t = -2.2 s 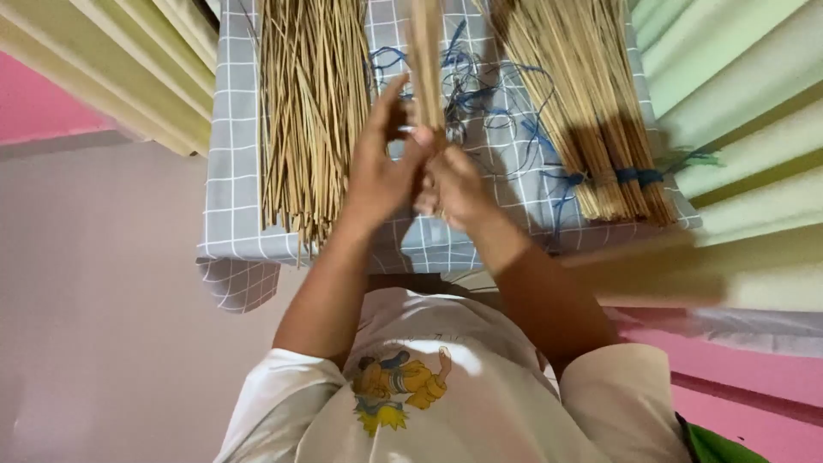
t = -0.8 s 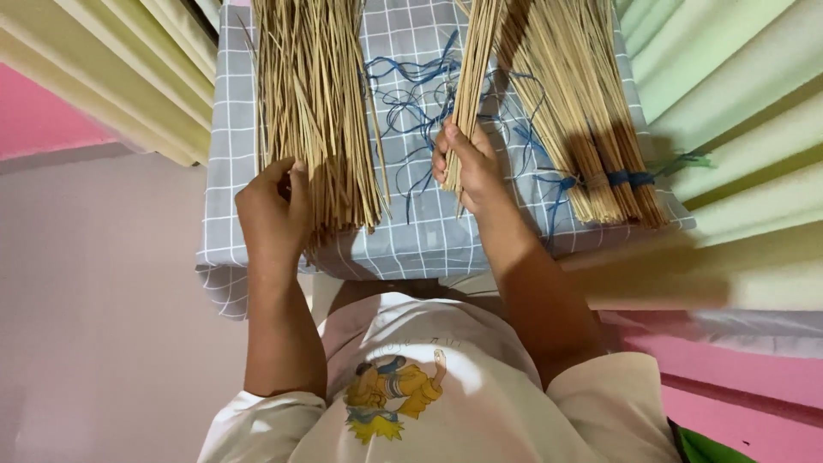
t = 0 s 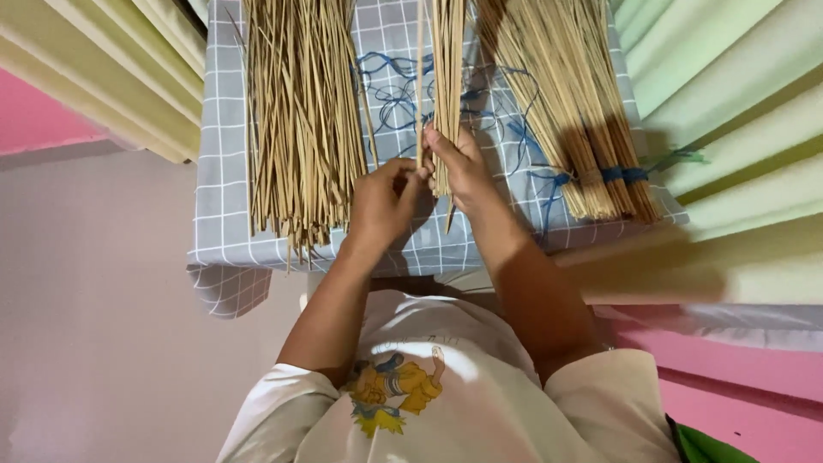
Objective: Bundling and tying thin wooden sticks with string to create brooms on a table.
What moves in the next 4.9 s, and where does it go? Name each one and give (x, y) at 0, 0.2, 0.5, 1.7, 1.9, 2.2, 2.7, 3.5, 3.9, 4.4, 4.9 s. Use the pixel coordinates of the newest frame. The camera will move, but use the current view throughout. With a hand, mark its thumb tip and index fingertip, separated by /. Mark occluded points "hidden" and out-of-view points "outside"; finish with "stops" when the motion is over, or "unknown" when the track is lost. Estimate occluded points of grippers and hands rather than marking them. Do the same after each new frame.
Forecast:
untied bunch of thin wooden sticks: (446, 84) (465, 84) (488, 77) (468, 84) (452, 84) (419, 94) (449, 87) (421, 95) (479, 82) (425, 95) (488, 81)
left hand: (424, 175)/(424, 171) (357, 177)/(363, 173) (308, 191)/(299, 191) (341, 168)/(348, 162) (306, 164)/(306, 163) (344, 168)/(346, 169) (350, 179)/(356, 178) (400, 203)/(398, 196) (317, 174)/(319, 174) (398, 204)/(402, 196) (310, 182)/(309, 187)
right hand: (434, 128)/(429, 136) (440, 126)/(438, 124) (458, 119)/(453, 144) (433, 134)/(432, 151) (430, 133)/(432, 153) (403, 148)/(407, 167) (423, 131)/(422, 163) (403, 166)/(405, 159) (437, 135)/(442, 134) (396, 157)/(400, 159) (448, 127)/(443, 125)

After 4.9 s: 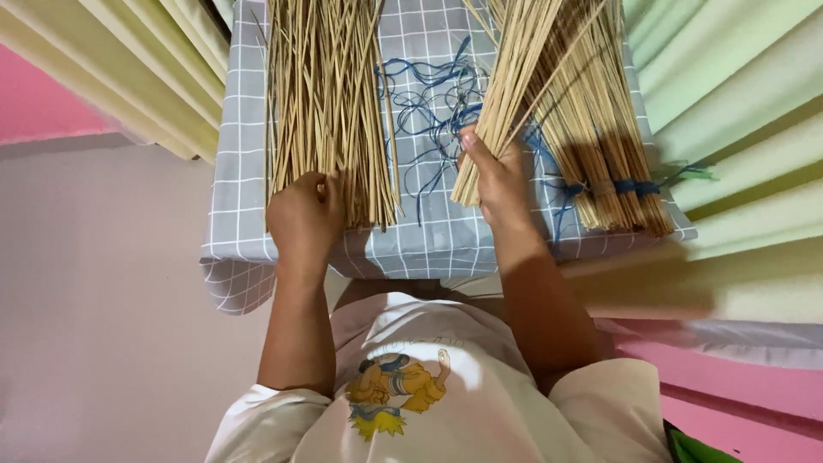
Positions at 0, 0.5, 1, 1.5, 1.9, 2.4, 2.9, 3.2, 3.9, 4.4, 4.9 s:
untied bunch of thin wooden sticks: (511, 90) (442, 99) (460, 95) (514, 92) (487, 96) (480, 93) (461, 105) (459, 101) (535, 94) (449, 104) (486, 99)
left hand: (330, 180)/(327, 185) (420, 209)/(421, 199) (374, 184)/(378, 187) (339, 178)/(345, 188) (334, 175)/(331, 181) (339, 153)/(296, 140) (400, 194)/(394, 177) (392, 201)/(401, 191) (325, 174)/(326, 172) (414, 206)/(418, 199) (351, 179)/(356, 182)
right hand: (469, 132)/(463, 131) (418, 159)/(413, 153) (433, 155)/(428, 149) (473, 132)/(471, 125) (452, 150)/(448, 145) (443, 152)/(443, 149) (422, 165)/(424, 159) (423, 168)/(428, 168) (481, 134)/(481, 129) (422, 176)/(427, 175) (438, 156)/(439, 149)

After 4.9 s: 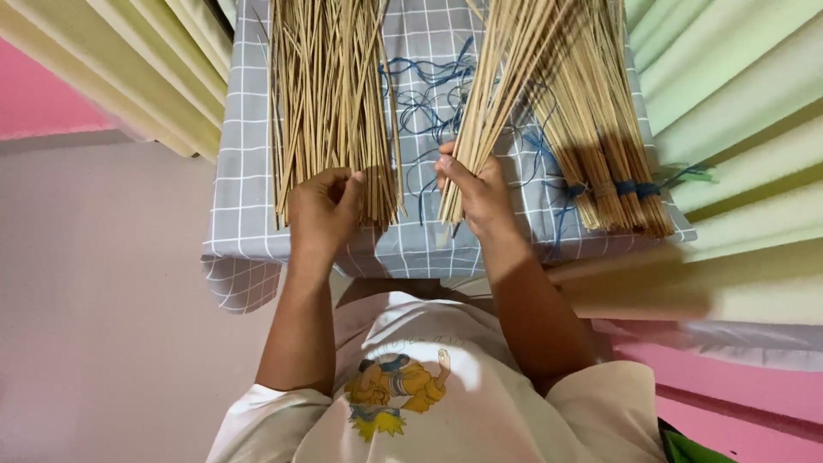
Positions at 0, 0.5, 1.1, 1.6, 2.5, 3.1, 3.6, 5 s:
untied bunch of thin wooden sticks: (490, 100) (478, 102) (483, 106) (497, 104) (479, 102) (461, 107) (481, 102) (525, 96)
left hand: (355, 179)/(360, 181) (412, 206)/(415, 203) (387, 195)/(395, 199) (343, 179)/(340, 187) (348, 179)/(343, 179) (409, 213)/(415, 213) (388, 196)/(390, 199) (349, 180)/(348, 189)
right hand: (441, 156)/(443, 149) (438, 161)/(435, 160) (442, 165)/(440, 153) (451, 157)/(447, 143) (436, 168)/(436, 152) (418, 180)/(421, 160) (438, 161)/(436, 152) (488, 134)/(469, 136)

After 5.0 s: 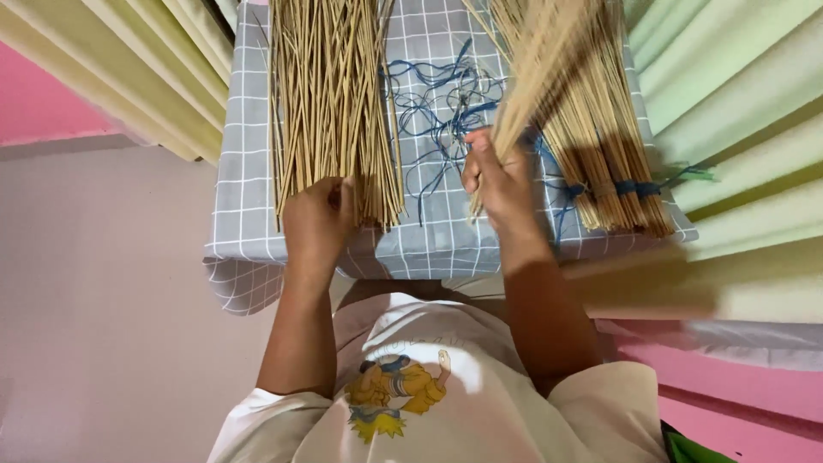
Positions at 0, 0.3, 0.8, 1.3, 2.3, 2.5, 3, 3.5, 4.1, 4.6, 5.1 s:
untied bunch of thin wooden sticks: (523, 96) (506, 103) (488, 105) (472, 106) (506, 100) (482, 104) (440, 109) (474, 100) (501, 102) (462, 111) (488, 103)
left hand: (349, 182)/(348, 190) (374, 186)/(371, 191) (442, 209)/(433, 190) (427, 211)/(429, 211) (351, 183)/(342, 194) (355, 178)/(356, 183) (404, 202)/(409, 195) (347, 179)/(341, 184) (343, 179)/(340, 182) (419, 215)/(427, 215) (357, 185)/(367, 186)
right hand: (487, 134)/(468, 137) (464, 162)/(451, 172) (444, 168)/(445, 156) (427, 170)/(425, 161) (470, 148)/(463, 149) (452, 158)/(444, 159) (422, 175)/(418, 171) (455, 161)/(445, 157) (477, 151)/(470, 142) (426, 170)/(422, 165) (473, 151)/(459, 143)

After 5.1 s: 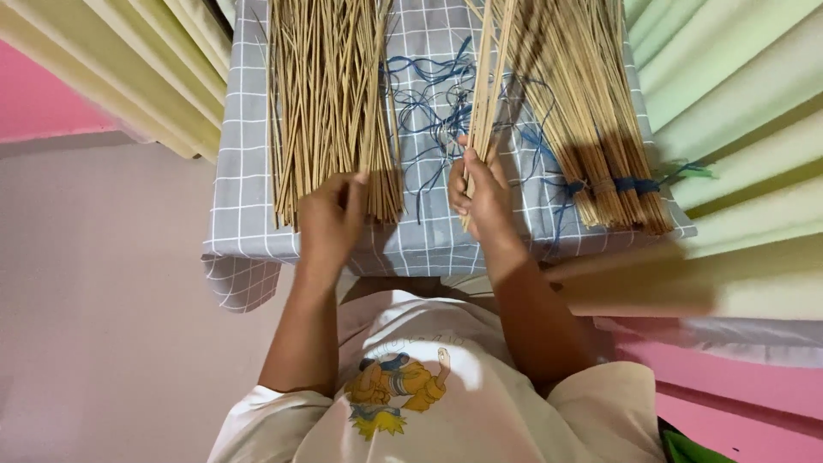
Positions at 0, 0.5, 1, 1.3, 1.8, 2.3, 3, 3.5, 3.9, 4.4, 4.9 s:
untied bunch of thin wooden sticks: (487, 100) (469, 102) (482, 104) (466, 111) (478, 105) (475, 113) (469, 109) (473, 108) (478, 105) (468, 108) (424, 118)
left hand: (356, 183)/(366, 184) (421, 219)/(430, 211) (363, 180)/(362, 186) (394, 194)/(393, 194) (386, 195)/(396, 199) (399, 205)/(400, 201) (399, 196)/(391, 213) (380, 192)/(383, 196) (353, 184)/(363, 188) (328, 174)/(322, 170) (420, 224)/(430, 226)
right hand: (472, 149)/(458, 141) (442, 163)/(432, 155) (473, 147)/(466, 138) (448, 158)/(448, 149) (461, 150)/(452, 144) (446, 166)/(439, 161) (442, 158)/(430, 169) (452, 159)/(438, 169) (459, 161)/(449, 153) (457, 161)/(443, 162) (433, 177)/(400, 151)

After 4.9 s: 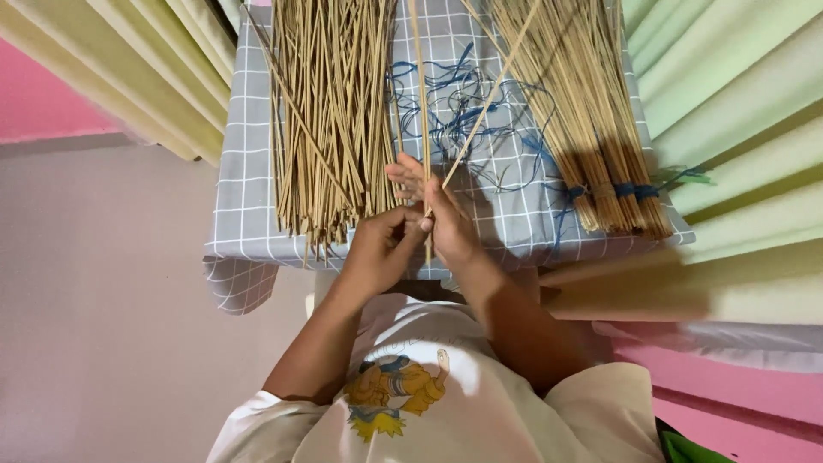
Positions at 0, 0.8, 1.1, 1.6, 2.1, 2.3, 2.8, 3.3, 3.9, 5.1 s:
untied bunch of thin wooden sticks: (427, 122) (465, 106) hidden hidden hidden hidden hidden hidden hidden hidden
stick bundle tied with blue string: (553, 118) (553, 118) (553, 118) (553, 118) (553, 118) (553, 118) (553, 118) (553, 118) (533, 123) (552, 52)
left hand: (422, 227)/(432, 229) (261, 173)/(263, 182) (271, 175)/(273, 183) (314, 103)/(290, 126) (277, 89)/(263, 125) (264, 85)/(250, 119) (249, 80)/(266, 91) (252, 82)/(266, 96) (256, 84)/(268, 96) (256, 72)/(262, 78)
right hand: (435, 181)/(402, 155) (461, 158)/(446, 151) (419, 149)/(401, 150) (370, 152)/(381, 121) (385, 145)/(384, 124) (404, 141)/(402, 118) (624, 170)/(634, 166) (573, 207)/(588, 210) (574, 223)/(562, 203) (553, 131)/(553, 102)

